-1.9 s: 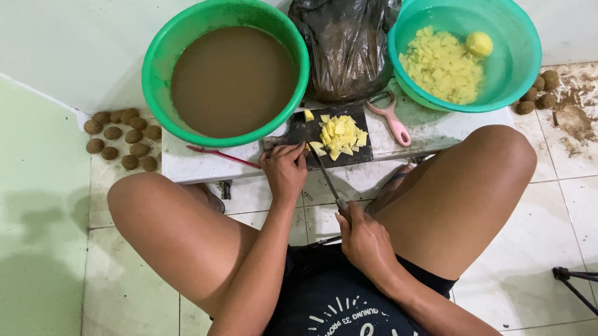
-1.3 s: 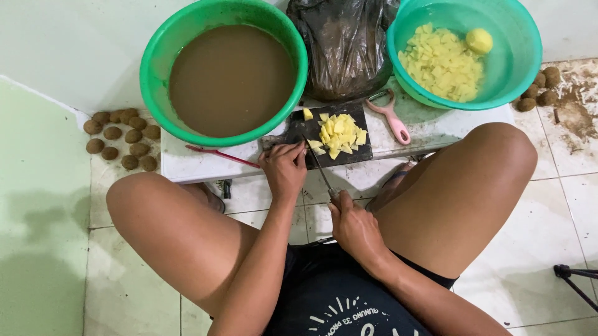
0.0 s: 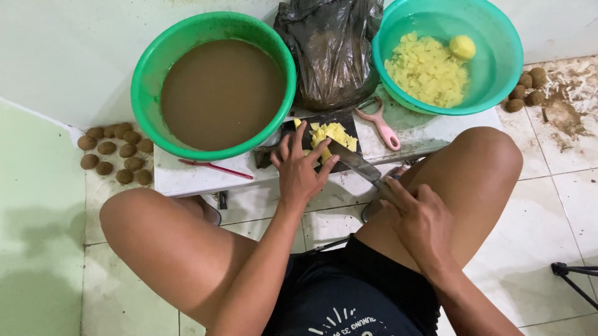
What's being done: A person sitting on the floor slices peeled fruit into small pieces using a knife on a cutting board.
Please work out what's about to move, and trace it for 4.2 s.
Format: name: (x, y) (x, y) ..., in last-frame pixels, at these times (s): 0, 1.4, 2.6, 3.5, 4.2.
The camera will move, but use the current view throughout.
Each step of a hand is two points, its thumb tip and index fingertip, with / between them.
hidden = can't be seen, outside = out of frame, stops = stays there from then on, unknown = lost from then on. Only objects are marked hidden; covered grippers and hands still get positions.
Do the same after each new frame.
kitchen knife with gray handle: (367, 171) (331, 191) (326, 189) (319, 190) (320, 189)
peeled yellow potato chunk: (306, 153) (287, 155) (297, 157) stops
left hand: (338, 155)/(330, 143) (289, 159)/(287, 148) (294, 157)/(296, 149) (291, 161)/(292, 155) (290, 156)/(293, 151)
right hand: (385, 202)/(391, 179) (340, 215)/(347, 203) (336, 214)/(343, 202) (326, 217)/(334, 203) (324, 214)/(334, 200)

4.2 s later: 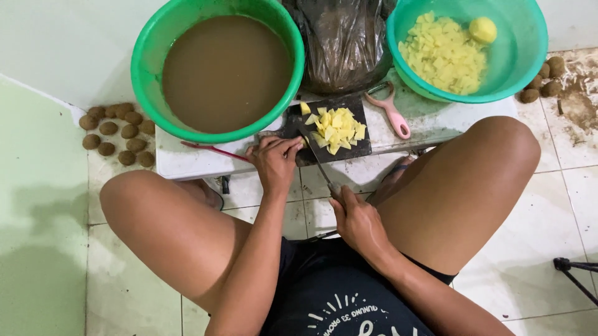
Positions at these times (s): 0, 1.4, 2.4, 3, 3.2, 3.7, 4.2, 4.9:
kitchen knife with gray handle: (326, 177) (326, 180) (328, 181) (322, 176) (331, 183) (341, 186) (360, 175) (367, 168)
left hand: (297, 142)/(300, 137) (297, 144)/(299, 139) (296, 145)/(298, 140) (298, 143)/(299, 139) (299, 143)/(299, 138) (301, 144)/(300, 134) (336, 154)/(334, 144) (303, 144)/(304, 139)
right hand: (330, 203)/(340, 189) (332, 207)/(343, 193) (334, 211)/(344, 196) (329, 205)/(340, 190) (337, 210)/(346, 199) (355, 215)/(359, 207) (371, 203)/(378, 180) (379, 202)/(387, 180)

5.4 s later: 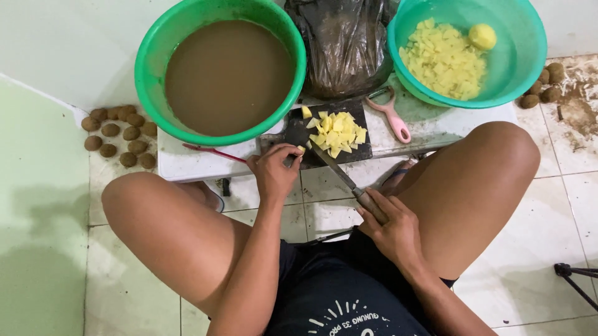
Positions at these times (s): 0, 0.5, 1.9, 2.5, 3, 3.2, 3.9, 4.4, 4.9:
kitchen knife with gray handle: (348, 180) (344, 181) (345, 181) (344, 181) (344, 182) (344, 182) (329, 183) (327, 185) (322, 177)
left hand: (300, 159)/(301, 153) (298, 155)/(296, 147) (306, 160)/(307, 147) (292, 149)/(302, 139) (300, 150)/(298, 137) (302, 149)/(301, 136) (301, 148)/(302, 144) stops
right hand: (359, 211)/(366, 192) (354, 211)/(360, 192) (355, 210)/(362, 192) (354, 210)/(361, 193) (354, 209)/(361, 193) (355, 208)/(361, 193) (340, 214)/(344, 194) (334, 215)/(338, 193) (328, 207)/(332, 189)

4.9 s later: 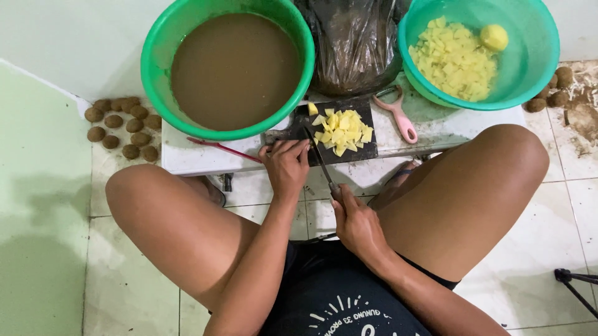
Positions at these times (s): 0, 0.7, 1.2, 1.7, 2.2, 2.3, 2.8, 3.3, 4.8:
kitchen knife with gray handle: (326, 174) (337, 186) (334, 183) (329, 181) (336, 185) (335, 183) (331, 182) (337, 188) (334, 184)
right hand: (332, 204)/(336, 185) (348, 220)/(351, 200) (343, 217)/(348, 198) (334, 211)/(343, 192) (350, 222)/(352, 205) (347, 220)/(351, 201) (341, 214)/(348, 195) (351, 225)/(356, 206) (344, 219)/(348, 199)

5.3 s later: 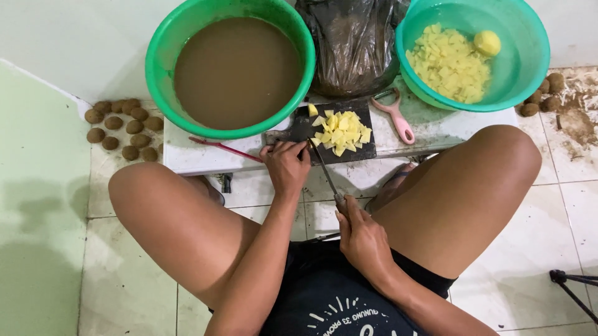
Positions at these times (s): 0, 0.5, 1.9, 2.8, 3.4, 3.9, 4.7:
right hand: (341, 217)/(346, 196) (332, 204)/(338, 186) (339, 216)/(346, 195) (351, 226)/(355, 206) (342, 218)/(347, 198) (334, 208)/(339, 190) (347, 222)/(350, 204)

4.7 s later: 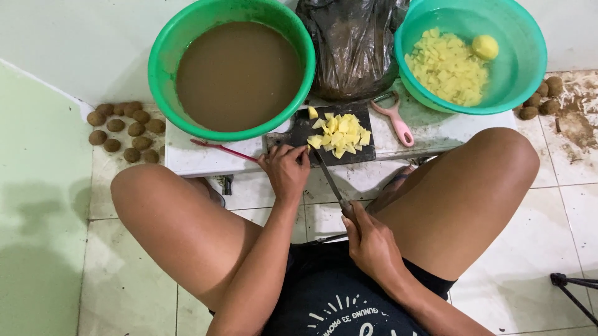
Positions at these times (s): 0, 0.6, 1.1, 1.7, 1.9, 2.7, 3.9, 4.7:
kitchen knife with gray handle: (335, 189) (330, 185) (336, 192) (326, 186) (337, 178) (341, 175) (339, 186) (337, 184)
peeled yellow potato chunk: (312, 113) (312, 113) (312, 113) (312, 113) (312, 113) (318, 113) (301, 142) (304, 144)
left hand: (304, 153)/(305, 149) (303, 151)/(304, 149) (305, 152)/(305, 149) (292, 151)/(298, 143) (291, 152)/(298, 144) (303, 125)/(316, 106) (297, 144)/(298, 135) (303, 147)/(300, 137)
right hand: (347, 222)/(350, 204) (337, 212)/(342, 195) (350, 228)/(357, 208) (337, 212)/(342, 194) (341, 204)/(348, 186) (355, 213)/(359, 192) (350, 215)/(354, 197) (348, 213)/(352, 197)

